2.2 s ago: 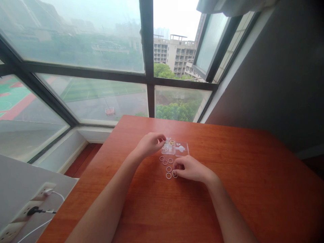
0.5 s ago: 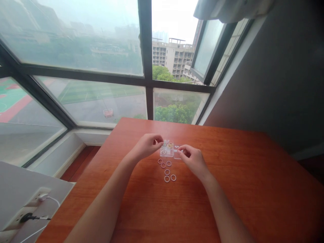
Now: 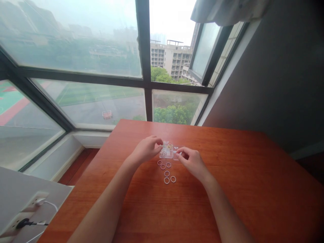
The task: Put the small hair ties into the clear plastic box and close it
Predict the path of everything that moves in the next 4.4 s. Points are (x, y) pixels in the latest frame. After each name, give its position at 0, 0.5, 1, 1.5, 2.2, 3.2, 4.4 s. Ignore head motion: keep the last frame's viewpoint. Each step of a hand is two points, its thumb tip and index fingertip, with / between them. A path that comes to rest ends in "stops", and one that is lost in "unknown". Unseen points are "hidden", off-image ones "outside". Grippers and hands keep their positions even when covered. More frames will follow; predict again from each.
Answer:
small pale hair tie: (173, 179) (173, 179) (172, 169) (173, 153) (162, 148) hidden hidden
small pale hair tie: (167, 180) (167, 180) (167, 180) (167, 180) (167, 180) (166, 182) (174, 153)
left hand: (161, 147)/(162, 147) (161, 146)/(162, 146) (163, 147)/(163, 147) (171, 151)/(171, 154) (160, 147)/(160, 150) (160, 146)/(161, 147) (173, 153)/(174, 155)
right hand: (178, 155)/(176, 156) (176, 178)/(173, 179) (175, 168)/(173, 170) (175, 154)/(174, 155) (176, 154)/(175, 154) (171, 181)/(167, 183) (175, 154)/(174, 154)

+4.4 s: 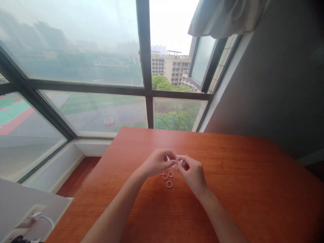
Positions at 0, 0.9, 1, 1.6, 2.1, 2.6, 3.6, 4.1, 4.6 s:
small pale hair tie: (177, 161) (164, 157) (164, 162) hidden hidden hidden hidden hidden hidden
small pale hair tie: (171, 174) (171, 174) (171, 174) (172, 176) (175, 165) (177, 160) hidden hidden hidden
small pale hair tie: (170, 184) (170, 184) (170, 184) (170, 184) (170, 184) (170, 184) (170, 184) (170, 184) (177, 163)
left hand: (176, 161)/(177, 163) (162, 157)/(164, 157) (161, 155)/(163, 155) (162, 154)/(163, 154) (165, 155)/(166, 157) (175, 160)/(176, 163) (167, 154)/(168, 156) (167, 155)/(168, 156) (170, 157)/(171, 158)
right hand: (178, 163)/(177, 162) (178, 163)/(177, 163) (178, 164)/(176, 165) (175, 175)/(175, 176) (177, 167)/(175, 168) (180, 162)/(179, 161) (174, 175)/(171, 177) (173, 182)/(172, 185) (179, 162)/(178, 162)

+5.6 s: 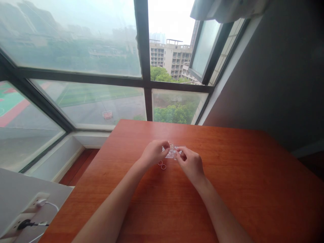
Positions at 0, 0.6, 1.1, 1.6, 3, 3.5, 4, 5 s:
small pale hair tie: (163, 167) (163, 167) (164, 167) (167, 171) (175, 153) (176, 151) (165, 145) hidden
left hand: (167, 150)/(169, 151) (161, 143)/(163, 144) (161, 143)/(162, 144) (162, 144)/(163, 144) (167, 147)/(168, 148) (174, 152)/(173, 155) (164, 145)/(164, 147) (162, 144)/(163, 145)
right hand: (178, 153)/(177, 154) (167, 166)/(165, 166) (167, 169)/(166, 169) (168, 169)/(170, 171) (177, 153)/(176, 154) (179, 151)/(178, 151) (178, 152)/(177, 152) (167, 166)/(164, 165)

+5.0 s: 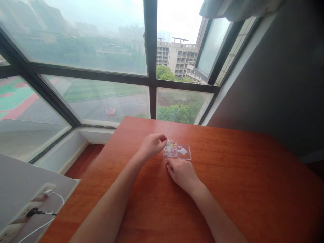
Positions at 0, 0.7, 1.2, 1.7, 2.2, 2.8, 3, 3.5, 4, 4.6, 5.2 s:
small pale hair tie: (166, 161) (177, 150) (179, 147) (172, 148) (172, 148) hidden hidden hidden hidden hidden hidden
left hand: (166, 142)/(167, 143) (173, 148)/(176, 149) (176, 147)/(177, 149) (171, 149)/(172, 149) (171, 148)/(173, 149) (167, 151)/(163, 138) (168, 157)/(165, 141) (166, 158)/(166, 143) (168, 158)/(167, 145) (171, 157)/(169, 145) (172, 158)/(169, 147)
right hand: (169, 164)/(167, 163) (178, 153)/(178, 154) (183, 148)/(182, 149) (186, 146)/(184, 147) (186, 146)/(184, 147) (192, 151)/(191, 150) (191, 151)/(191, 151) (191, 152)/(192, 155) (192, 152)/(190, 151) (177, 155)/(177, 144) (177, 156)/(175, 147)

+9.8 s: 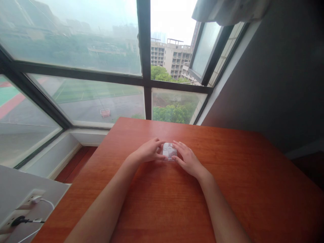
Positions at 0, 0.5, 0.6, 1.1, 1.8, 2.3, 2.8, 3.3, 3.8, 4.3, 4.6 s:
clear plastic box with hinged lid: (170, 151) (171, 146) (172, 146) (192, 141) (203, 143) stops
left hand: (166, 160)/(167, 144) (169, 150)/(165, 139) (166, 144)/(164, 138) (165, 142)/(163, 144) (166, 146)/(165, 145) (170, 155)/(174, 151) (171, 153)/(173, 151) stops
right hand: (174, 158)/(171, 144) (177, 151)/(179, 143) (171, 154)/(176, 145) (188, 147)/(193, 146) (188, 145)/(190, 137) (169, 151)/(169, 157) (170, 151)/(170, 157) (169, 151)/(169, 158) (169, 152)/(168, 157) stops

